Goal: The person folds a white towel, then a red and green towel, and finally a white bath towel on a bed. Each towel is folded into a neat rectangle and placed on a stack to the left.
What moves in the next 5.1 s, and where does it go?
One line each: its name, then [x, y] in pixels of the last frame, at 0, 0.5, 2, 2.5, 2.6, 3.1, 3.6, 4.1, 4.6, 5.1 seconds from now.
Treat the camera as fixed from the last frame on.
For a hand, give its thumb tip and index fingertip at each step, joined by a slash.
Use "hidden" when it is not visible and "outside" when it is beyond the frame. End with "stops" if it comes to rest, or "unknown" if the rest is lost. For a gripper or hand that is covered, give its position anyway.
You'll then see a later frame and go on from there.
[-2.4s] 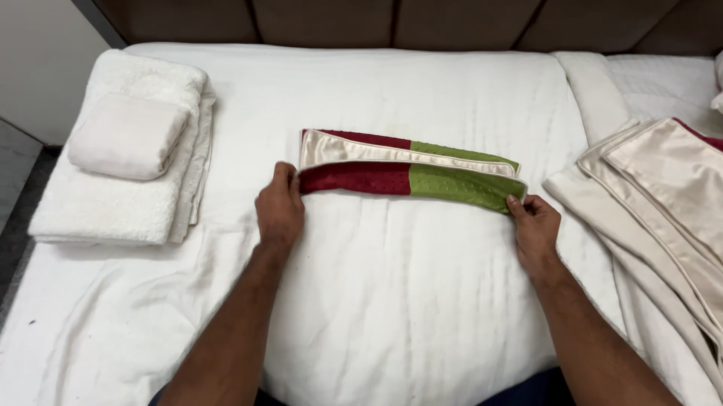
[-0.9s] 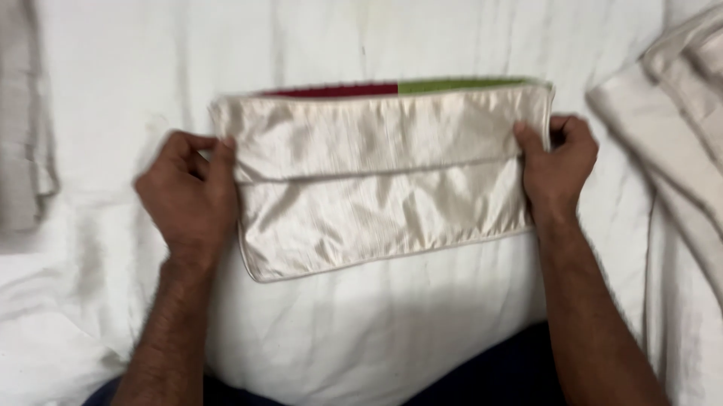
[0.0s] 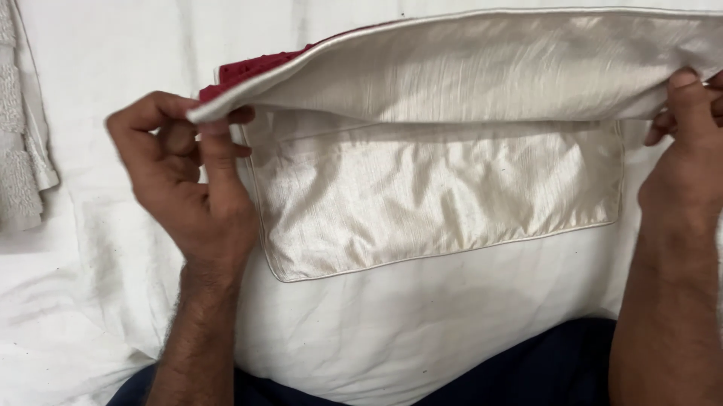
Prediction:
cream satin cushion cover with red and green front: [435, 130] [430, 99] [419, 24] outside outside [416, 6] [410, 98] [396, 128] [393, 116] [388, 129]
left hand: [208, 112]/[189, 115] [205, 62]/[175, 63] outside outside outside [256, 51]/[225, 58] [261, 158]/[245, 198] [245, 172]/[228, 181] [256, 180]/[234, 172] [258, 194]/[238, 181]
right hand: [678, 104]/[678, 116] [624, 65]/[688, 15] outside outside outside [542, 36]/outside [580, 129]/[602, 107] [542, 174]/[543, 182] [562, 147]/[541, 171] [550, 168]/[532, 184]

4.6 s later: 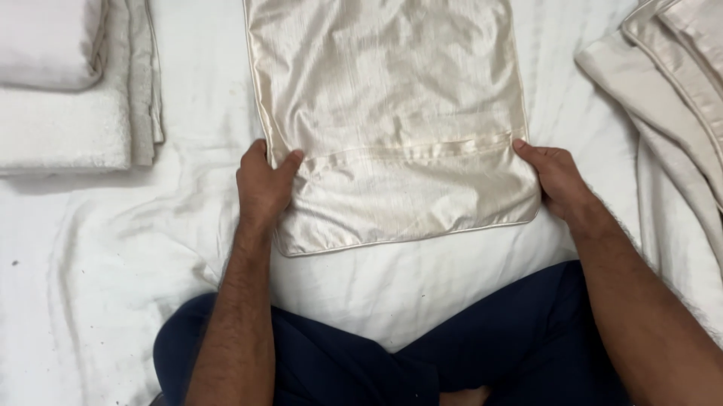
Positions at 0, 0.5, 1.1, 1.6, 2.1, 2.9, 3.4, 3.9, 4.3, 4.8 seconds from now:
cream satin cushion cover with red and green front: [393, 113] [383, 128] [388, 122] [380, 134] [381, 135] [402, 128] [527, 49] outside outside outside
left hand: [298, 156]/[282, 154] [298, 168]/[283, 162] [297, 176]/[291, 178] [289, 195]/[279, 192] [253, 122]/[255, 129] [314, 48]/[306, 58] outside outside [506, 14]/[497, 21] [113, 30]/outside
right hand: [519, 142]/[508, 164] [512, 159]/[502, 175] [520, 175]/[508, 182] [512, 176]/[505, 187] [528, 120]/[531, 125] [577, 72]/[564, 80] outside outside outside [377, 86]/[378, 80]

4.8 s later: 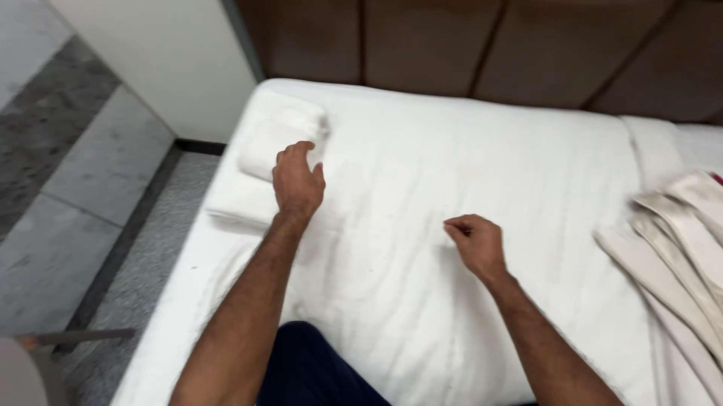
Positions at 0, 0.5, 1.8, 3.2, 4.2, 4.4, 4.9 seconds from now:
white striped pillowcase: [273, 149] [278, 140] [470, 271] [469, 251] [474, 245] [483, 222] [455, 216]
left hand: [321, 169]/[312, 148] [290, 175]/[270, 136] [468, 292]/[420, 255] [444, 237]/[432, 218] [440, 240]/[439, 222] [411, 213]/[408, 203] [401, 212]/[384, 200]
right hand: [448, 228]/[449, 225] [315, 174]/[311, 161] [477, 287]/[497, 276] [521, 260]/[525, 252] [549, 256]/[547, 247] [610, 253]/[600, 248] [514, 256]/[548, 232]

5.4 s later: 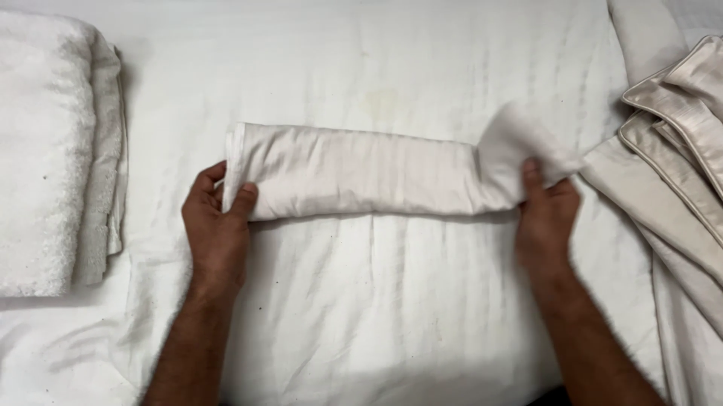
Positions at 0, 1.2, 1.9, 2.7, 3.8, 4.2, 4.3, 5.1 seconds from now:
white striped pillowcase: [395, 171] [391, 212] [377, 236] [377, 185] [381, 205] [373, 200] [372, 198] [379, 160]
left hand: [248, 184]/[234, 165] [205, 224]/[169, 195] [244, 275]/[245, 227] [231, 166]/[205, 153] [229, 179]/[204, 183] [214, 165]/[204, 172] [209, 160]/[195, 159] [242, 78]/[214, 43]
right hand: [523, 167]/[521, 156] [573, 177]/[580, 195] [514, 285]/[506, 232] [530, 168]/[539, 151] [503, 214]/[556, 142] [529, 180]/[545, 155] [537, 160]/[548, 145] [496, 94]/[541, 55]

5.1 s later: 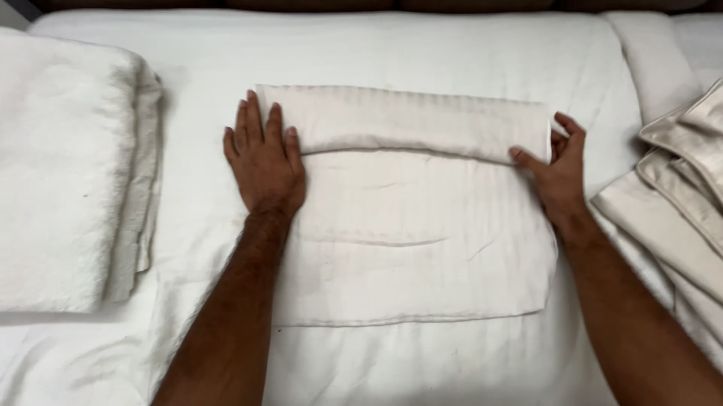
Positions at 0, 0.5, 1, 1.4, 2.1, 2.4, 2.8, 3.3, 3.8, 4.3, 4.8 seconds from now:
white striped pillowcase: [409, 205] [406, 195] [404, 192] [405, 153] [403, 169] [403, 191] [403, 236] [405, 273] [407, 266] [404, 256] [402, 232]
left hand: [294, 132]/[273, 103] [280, 154]/[250, 120] [274, 137]/[272, 114] [283, 40]/[263, 34] [280, 141]/[269, 138] [277, 197]/[272, 198] [257, 265]/[253, 264] [252, 317]/[250, 308] [279, 262]/[251, 233] [265, 164]/[250, 185] [233, 114]/[246, 125]
right hand: [516, 149]/[555, 116] [523, 150]/[529, 136] [536, 122]/[536, 121] [546, 53]/[544, 62] [512, 163]/[515, 164] [520, 220]/[520, 220] [552, 281]/[546, 276] [564, 316]/[558, 312] [539, 246]/[563, 203] [513, 203]/[522, 186] [533, 151]/[536, 140]

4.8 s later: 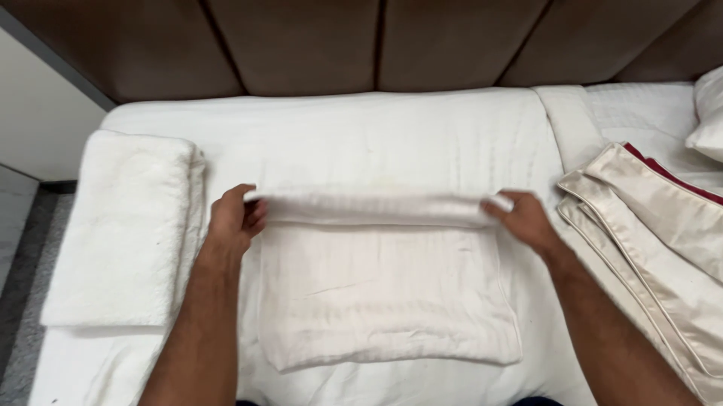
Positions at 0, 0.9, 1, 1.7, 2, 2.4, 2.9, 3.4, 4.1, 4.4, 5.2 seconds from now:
white striped pillowcase: [384, 276] [387, 262] [384, 253] [382, 226] [378, 217] [384, 231] [395, 245] [391, 253] [387, 239] [387, 247] [384, 256]
left hand: [249, 189]/[258, 195] [270, 168]/[266, 165] [270, 154]/[252, 136] [274, 139]/[273, 132] [286, 124]/[254, 104] [303, 250]/[285, 251] [293, 306]/[287, 305] [293, 322]/[274, 304] [295, 314]/[284, 309] [284, 300]/[269, 293] [270, 343]/[257, 323]
right hand: [485, 206]/[488, 197] [482, 164]/[487, 167] [492, 143]/[501, 139] [468, 154]/[461, 145] [464, 149]/[464, 110] [464, 270]/[486, 255] [520, 304]/[505, 305] [496, 345]/[499, 324] [499, 298]/[495, 299] [485, 334]/[496, 304] [509, 329]/[507, 318]

